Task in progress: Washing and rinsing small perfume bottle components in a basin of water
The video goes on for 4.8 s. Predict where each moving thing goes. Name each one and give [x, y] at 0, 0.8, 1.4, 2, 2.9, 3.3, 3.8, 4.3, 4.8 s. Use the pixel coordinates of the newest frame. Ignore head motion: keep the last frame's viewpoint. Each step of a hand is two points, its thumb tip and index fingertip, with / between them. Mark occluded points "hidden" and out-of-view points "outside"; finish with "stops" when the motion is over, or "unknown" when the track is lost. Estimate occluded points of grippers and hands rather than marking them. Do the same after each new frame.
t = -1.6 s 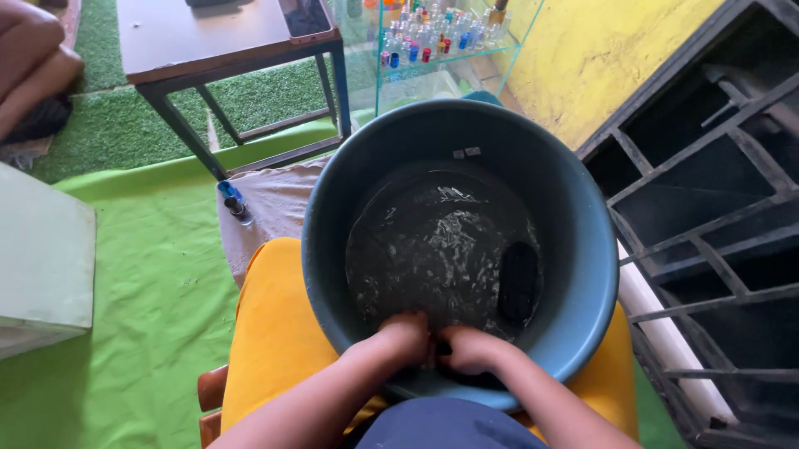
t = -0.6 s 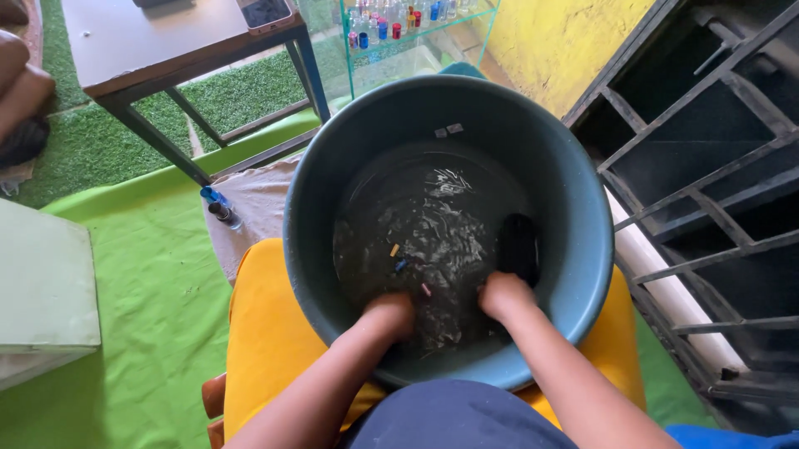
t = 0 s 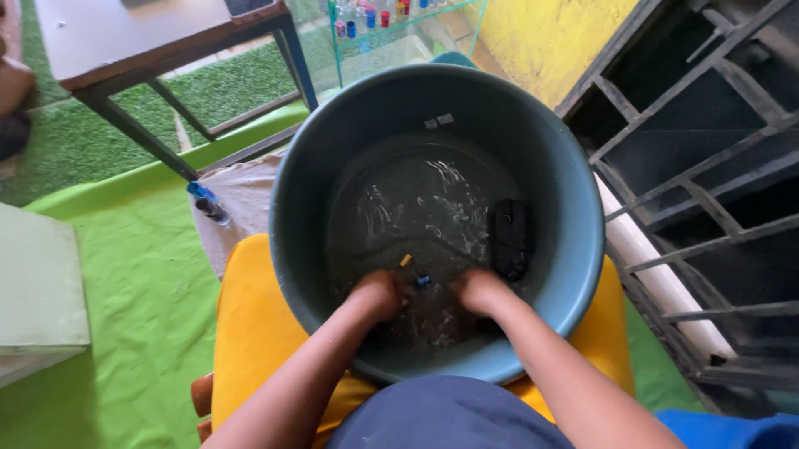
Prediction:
small clear glass perfume bottle: hidden [428, 259] [451, 244] [441, 258] [442, 247] [447, 247] [448, 259] hidden hidden
small clear glass perfume bottle: hidden hidden [424, 273] [417, 263] [405, 248] [406, 249] [399, 251] hidden hidden
left hand: [408, 300]/[405, 293] [429, 273]/[429, 246] [418, 261]/[414, 244] [404, 270]/[404, 263] [415, 251]/[416, 233] [418, 251]/[412, 238] [408, 251]/[403, 242] [402, 284]/[405, 285] [402, 284]/[405, 283]
right hand: [449, 286]/[457, 291] [421, 268]/[425, 251] [435, 254]/[443, 236] [430, 269]/[429, 252] [435, 255]/[434, 238] [436, 251]/[439, 238] [440, 265]/[436, 248] [441, 287]/[441, 273] [441, 291]/[440, 278]

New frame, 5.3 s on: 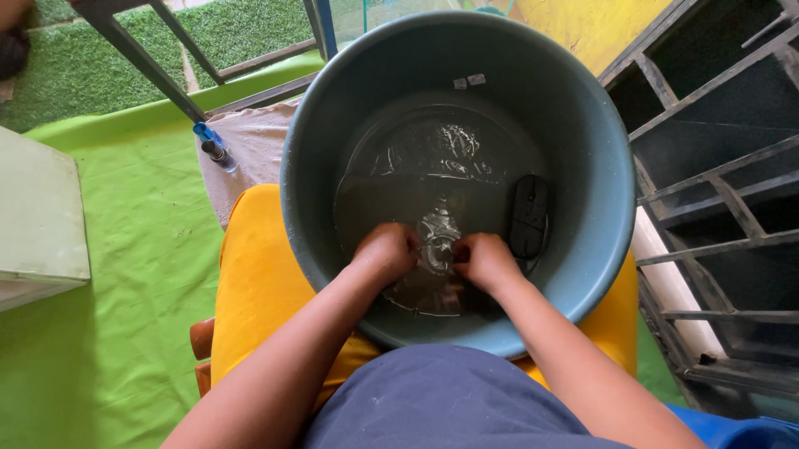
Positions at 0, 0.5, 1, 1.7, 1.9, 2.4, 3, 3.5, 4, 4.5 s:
small clear glass perfume bottle: hidden hidden hidden [465, 212] [465, 213] [461, 214] [461, 216] [458, 216] [447, 220] [449, 217]
left hand: [416, 259]/[416, 255] [417, 260]/[418, 255] [417, 259]/[417, 254] [406, 249]/[408, 247] [400, 253]/[399, 251] [402, 252]/[400, 253] [404, 256]/[402, 255] [415, 241]/[415, 245] [440, 229]/[443, 213] [445, 219]/[441, 213]
right hand: [452, 267]/[452, 254] [451, 266]/[455, 253] [452, 265]/[456, 253] [458, 220]/[466, 205] [457, 222]/[464, 206] [456, 223]/[462, 208] [453, 224]/[461, 209] [452, 225]/[460, 210] [443, 233]/[449, 219] [446, 230]/[455, 200]

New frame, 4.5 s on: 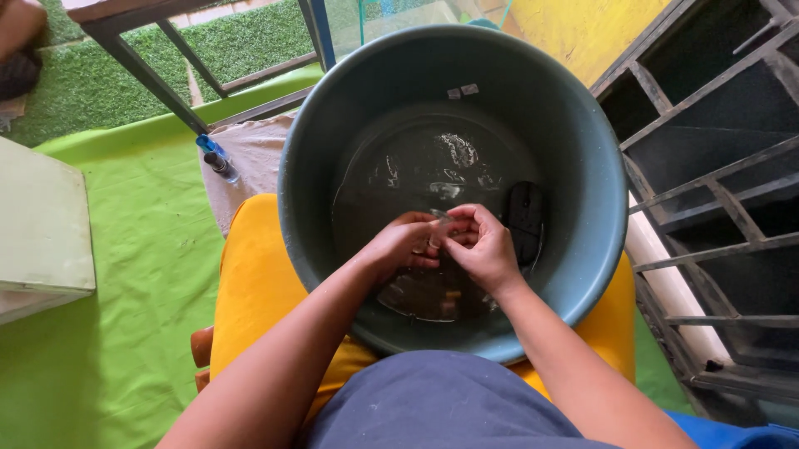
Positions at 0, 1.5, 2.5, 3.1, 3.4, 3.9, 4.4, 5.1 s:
small clear glass perfume bottle: [444, 224] [454, 224] [449, 241] [440, 239] [454, 242] [466, 256] [465, 254] [473, 257]
left hand: [441, 226]/[437, 220] [422, 283]/[412, 280] [421, 289]/[411, 282] [422, 286]/[411, 278] [427, 289]/[416, 280] [427, 289]/[415, 279] [423, 289]/[410, 279] [432, 292]/[419, 289]
right hand: [441, 237]/[449, 208] [461, 219]/[457, 200] [441, 254]/[439, 230] [434, 266]/[425, 245] [448, 254]/[447, 240] [460, 261]/[462, 247] [459, 265]/[465, 238] [483, 249]/[466, 255]

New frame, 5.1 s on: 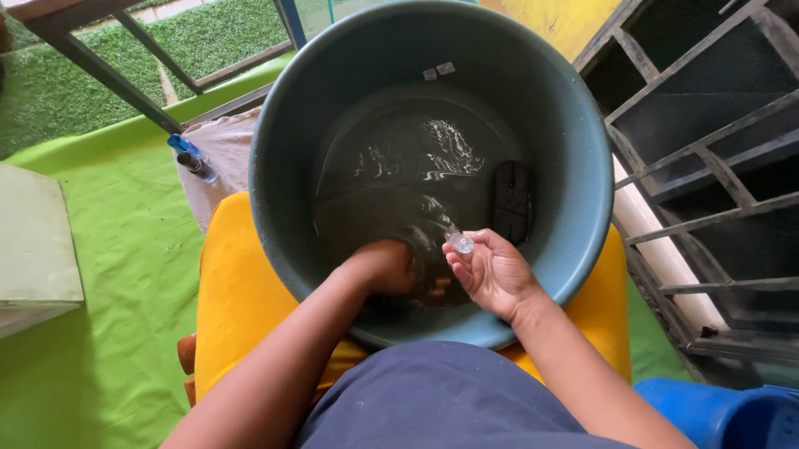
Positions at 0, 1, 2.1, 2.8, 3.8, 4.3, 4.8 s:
small clear glass perfume bottle: [459, 242] hidden hidden [409, 200] hidden hidden hidden
thin wooden stick: hidden hidden hidden hidden [423, 199] [436, 195] [487, 175]
left hand: [420, 280]/[407, 279] [404, 201]/[417, 217] [366, 207]/[375, 211] [393, 192]/[403, 198] [429, 204]/[432, 197] [433, 220]/[429, 196] [406, 234]/[402, 225]
right hand: [469, 234]/[453, 241] [401, 228]/[407, 218] [485, 209]/[480, 215] [425, 118]/[397, 149] [419, 190]/[421, 178] [449, 185]/[450, 183] [479, 180]/[482, 180]

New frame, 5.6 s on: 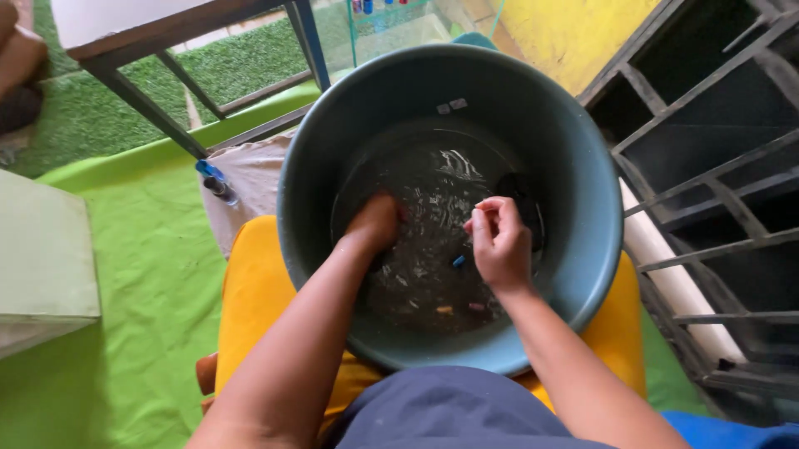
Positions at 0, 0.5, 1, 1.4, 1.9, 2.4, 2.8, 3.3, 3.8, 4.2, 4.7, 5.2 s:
small clear glass perfume bottle: hidden hidden hidden hidden hidden [419, 242] [421, 243] [421, 244] [419, 246] [421, 248] [436, 231] [434, 239]
thin wooden stick: [478, 208] [476, 213] [475, 212] [476, 211] [476, 213] [444, 248] [441, 249] [452, 232] [445, 231] [446, 232] [475, 220] [447, 233]
left hand: [403, 225]/[405, 224] [408, 240]/[410, 235] [409, 242]/[415, 244] [404, 248]/[415, 246] [409, 251]/[419, 248] [421, 251]/[422, 244] [417, 252]/[423, 246] [418, 259]/[422, 254] [416, 266]/[417, 257] [418, 269]/[418, 259] [441, 242]/[441, 231] [442, 254]/[441, 239]
right hand: [480, 212]/[480, 209] [484, 212]/[482, 212] [484, 211]/[485, 212] [484, 211]/[484, 211] [484, 212]/[484, 213] [450, 248]/[446, 242] [448, 251]/[448, 245] [459, 232]/[461, 229] [459, 231]/[462, 229] [459, 232]/[463, 229] [479, 219]/[481, 221] [452, 225]/[458, 225]

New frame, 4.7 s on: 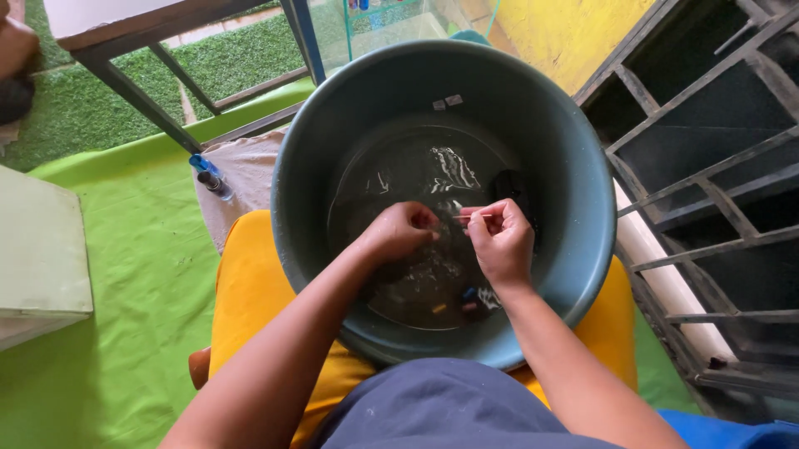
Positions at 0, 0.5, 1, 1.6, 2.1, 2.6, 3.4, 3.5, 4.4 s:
small clear glass perfume bottle: [431, 227] [428, 235] [430, 236] [432, 234] [429, 231] [420, 233] [409, 220] [408, 214] hidden
thin wooden stick: [469, 216] [441, 229] [437, 230] [439, 230] [438, 227] [428, 234] hidden hidden hidden
left hand: [435, 238]/[435, 227] [436, 250]/[435, 235] [437, 247]/[437, 233] [434, 241]/[435, 229] [429, 222]/[431, 218] [412, 208]/[415, 233] [403, 203]/[401, 210] [398, 203]/[396, 204] [426, 226]/[421, 230]
right hand: [473, 215]/[474, 217] [446, 221]/[452, 221] [437, 228]/[438, 228] [442, 226]/[443, 227] [442, 225]/[445, 233] [431, 236]/[433, 245] [447, 243]/[441, 248] [465, 229]/[456, 231] [458, 217]/[475, 161]

